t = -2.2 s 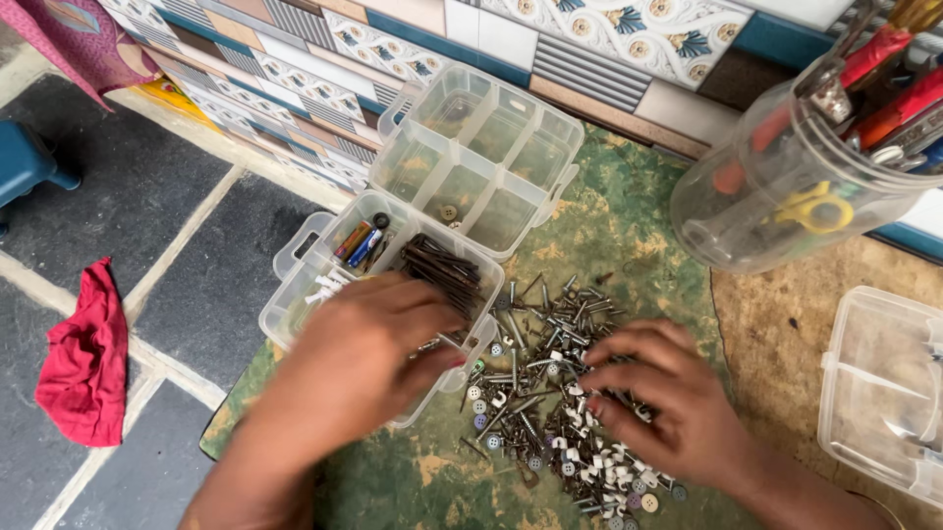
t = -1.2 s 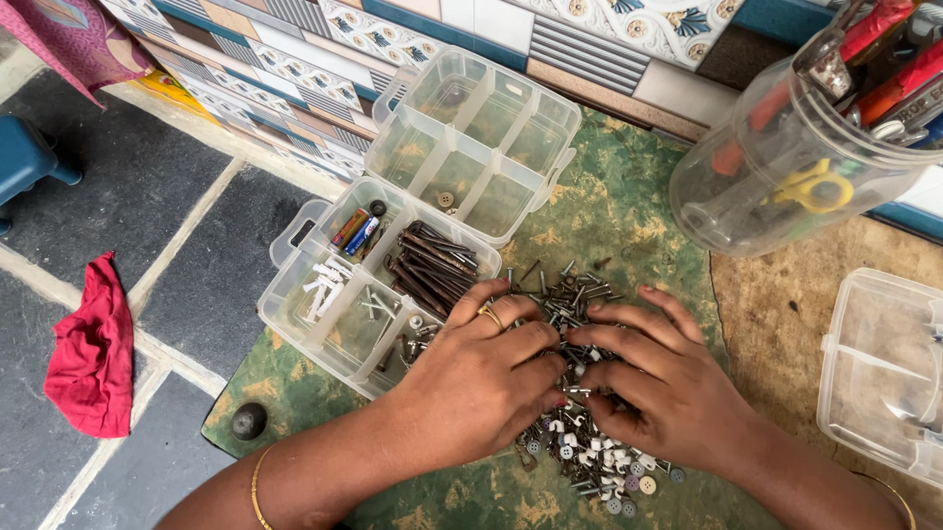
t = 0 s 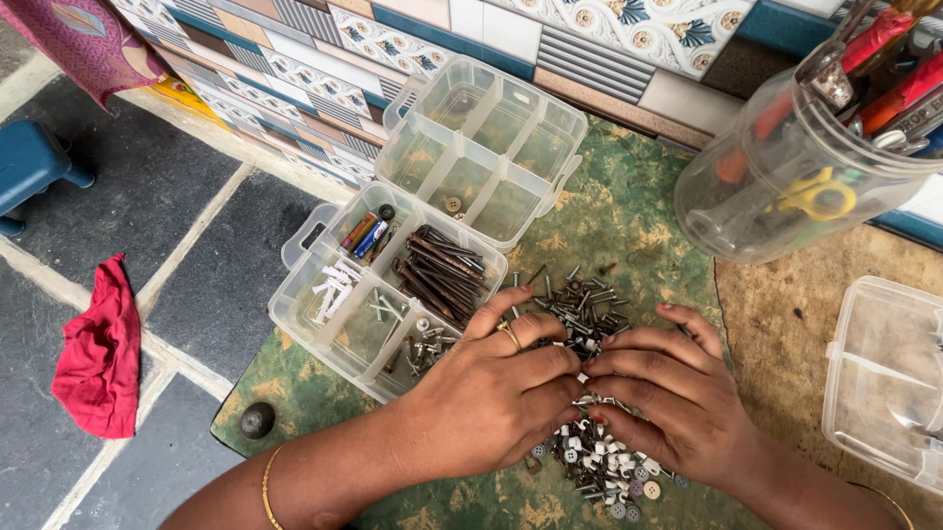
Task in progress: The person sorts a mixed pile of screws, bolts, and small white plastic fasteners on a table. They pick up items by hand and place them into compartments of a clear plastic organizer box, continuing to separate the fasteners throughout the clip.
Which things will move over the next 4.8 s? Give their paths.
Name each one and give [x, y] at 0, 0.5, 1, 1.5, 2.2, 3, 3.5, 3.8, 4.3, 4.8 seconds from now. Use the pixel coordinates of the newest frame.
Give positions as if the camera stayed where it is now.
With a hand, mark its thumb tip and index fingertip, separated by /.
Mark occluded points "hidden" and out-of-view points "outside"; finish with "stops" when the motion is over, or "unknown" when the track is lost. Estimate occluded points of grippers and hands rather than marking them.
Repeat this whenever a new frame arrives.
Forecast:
left hand: [569, 420]/[567, 397] [568, 416]/[566, 395] [561, 418]/[560, 398] [560, 435]/[566, 415] [570, 417]/[551, 403] [515, 344]/[488, 336] [535, 400]/[535, 385] [535, 401]/[538, 384] [551, 410]/[568, 384] [557, 448]/[544, 415]
right hand: [591, 415]/[596, 388] [586, 411]/[600, 392] [587, 408]/[599, 392] [588, 419]/[599, 398] [594, 422]/[598, 395] [607, 422]/[611, 405] outside/[610, 522] [640, 465]/[605, 454] [645, 349]/[645, 326] [619, 411]/[614, 382]

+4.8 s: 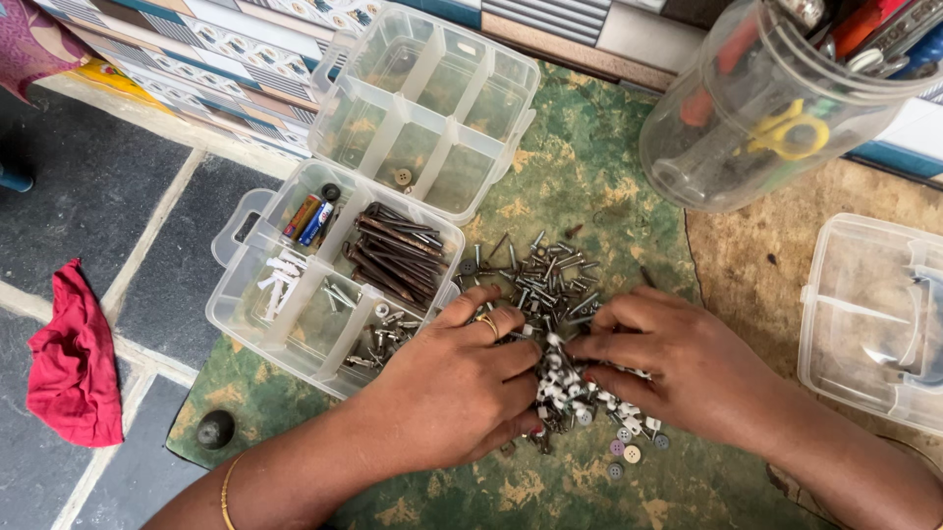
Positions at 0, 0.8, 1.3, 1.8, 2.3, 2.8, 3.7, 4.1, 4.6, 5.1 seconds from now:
small thin metal fastener: hidden hidden hidden hidden hidden hidden [352, 205] [343, 158] [334, 114] hidden
left hand: [527, 434]/[511, 401] [546, 403]/[524, 388] [358, 230]/[352, 226] [415, 250]/[394, 238] [465, 351]/[478, 336] [464, 352]/[466, 348] [338, 231]/[341, 213] [338, 192]/[342, 197] [334, 141]/[329, 137] [345, 160]/[341, 151]
right hand: [591, 386]/[584, 356] [580, 399]/[580, 378] [626, 291]/[631, 261] [588, 308]/[583, 287] [584, 317]/[580, 297] [577, 321]/[575, 298] [587, 318]/[583, 299] [580, 319]/[575, 300] [605, 308]/[600, 291] [613, 296]/[613, 287]

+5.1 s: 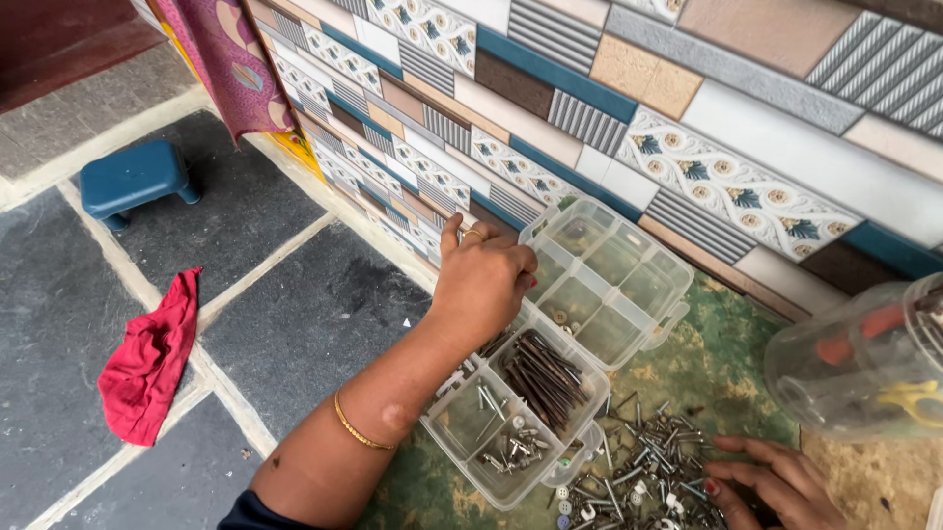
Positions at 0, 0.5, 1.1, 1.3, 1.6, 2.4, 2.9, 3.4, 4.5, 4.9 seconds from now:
long dark nail: hidden hidden hidden hidden [764, 439] [761, 461] [724, 459] hidden hidden hidden
left hand: [527, 283]/[527, 276] [550, 288]/[563, 275] [581, 302]/[573, 286] [591, 307]/[596, 291] [627, 375]/[631, 345] [618, 380]/[634, 347] [621, 376]/[637, 349] [606, 337]/[620, 304] [614, 406]/[632, 375] [619, 408]/[644, 365]
right hand: [715, 478]/[715, 469] [659, 452]/[668, 414] [466, 412]/[453, 319] [568, 436]/[562, 351] [732, 469]/[755, 395] [764, 485]/[780, 486] [726, 475]/[742, 469] [568, 409]/[584, 387] [681, 496]/[680, 467] [698, 467]/[706, 457]

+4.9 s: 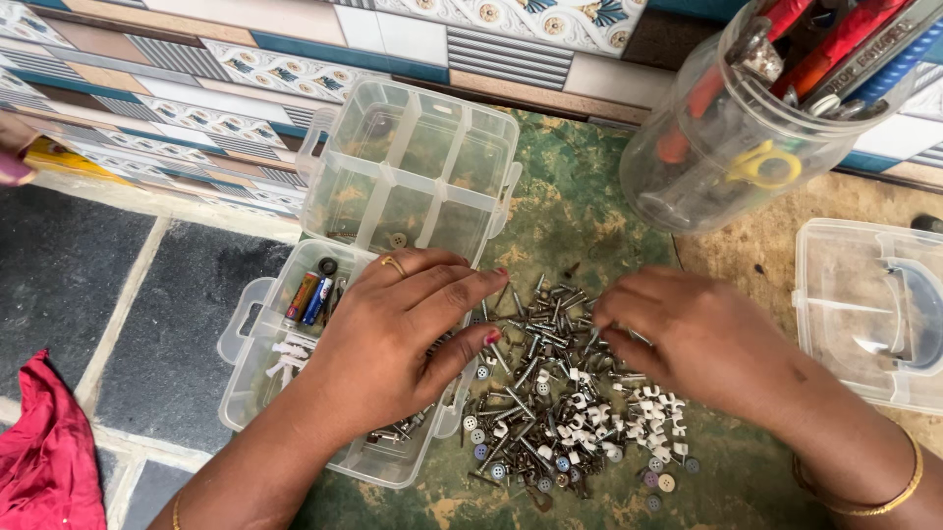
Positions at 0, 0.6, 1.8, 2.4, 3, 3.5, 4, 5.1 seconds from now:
silver screw: hidden hidden [524, 367] [365, 376] hidden hidden hidden hidden
silver screw: hidden hidden hidden hidden [543, 375] [537, 375] [371, 374] hidden
left hand: [496, 332]/[502, 275] [476, 315]/[480, 271] [513, 400]/[505, 378] [348, 394]/[352, 371] [509, 393]/[511, 364] [515, 383]/[519, 379] [374, 386]/[375, 378] [500, 384]/[484, 362]
right hand: [607, 337]/[610, 324] [621, 346]/[594, 323] [567, 391]/[562, 363] [577, 378]/[565, 360] [556, 387]/[560, 358] [561, 388]/[562, 353] [600, 356]/[593, 330] [548, 384]/[548, 363]

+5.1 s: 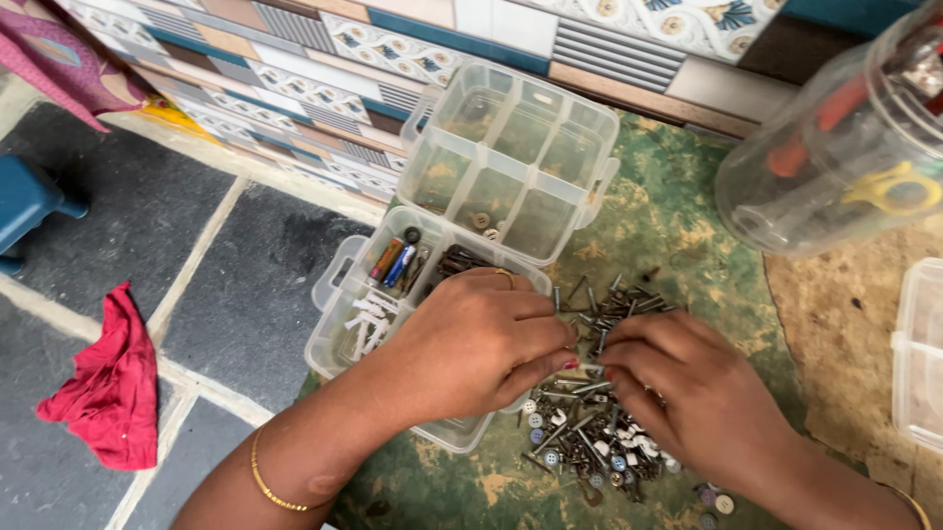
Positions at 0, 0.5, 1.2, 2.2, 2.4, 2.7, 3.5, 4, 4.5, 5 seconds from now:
silver screw: [589, 368] [565, 361] hidden hidden hidden hidden hidden hidden hidden hidden
silver screw: hidden hidden hidden hidden hidden hidden hidden hidden [586, 378] [541, 349]
left hand: [570, 374]/[556, 350] [554, 374]/[545, 362] [449, 353]/[405, 344] [568, 378]/[560, 338] [578, 398]/[580, 368] [514, 335]/[499, 325] [484, 342]/[469, 329] [548, 392]/[544, 366] [572, 404]/[571, 375] [535, 368]/[531, 355]
right hand: [612, 382]/[614, 361] [608, 376]/[613, 354] [597, 387]/[586, 365] [623, 363]/[628, 346] [611, 380]/[616, 362] [582, 397]/[579, 350] [556, 413]/[576, 377] [586, 391]/[580, 369] [612, 398]/[637, 390] [610, 388]/[630, 385]

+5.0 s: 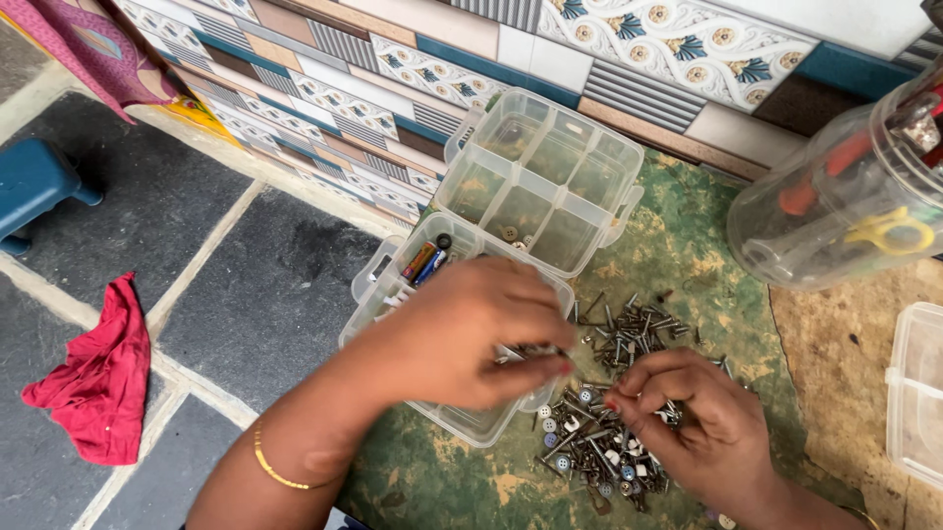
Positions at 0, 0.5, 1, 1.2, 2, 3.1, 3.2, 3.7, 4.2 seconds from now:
silver screw: [567, 355] [458, 343] hidden hidden hidden hidden hidden hidden hidden
left hand: [560, 372]/[558, 359] [436, 347]/[449, 334] [493, 345]/[479, 333] [536, 358]/[515, 346] [560, 357]/[540, 339] [468, 352]/[466, 343] [444, 345]/[448, 329] [443, 334]/[446, 326] [539, 355]/[518, 347]
right hand: [624, 403]/[643, 401] [631, 391]/[648, 391] [632, 388]/[643, 382] [624, 393]/[617, 367] [572, 465]/[571, 447] [593, 416]/[590, 390] [591, 415]/[585, 391] [592, 416]/[587, 392] [594, 421]/[589, 402]

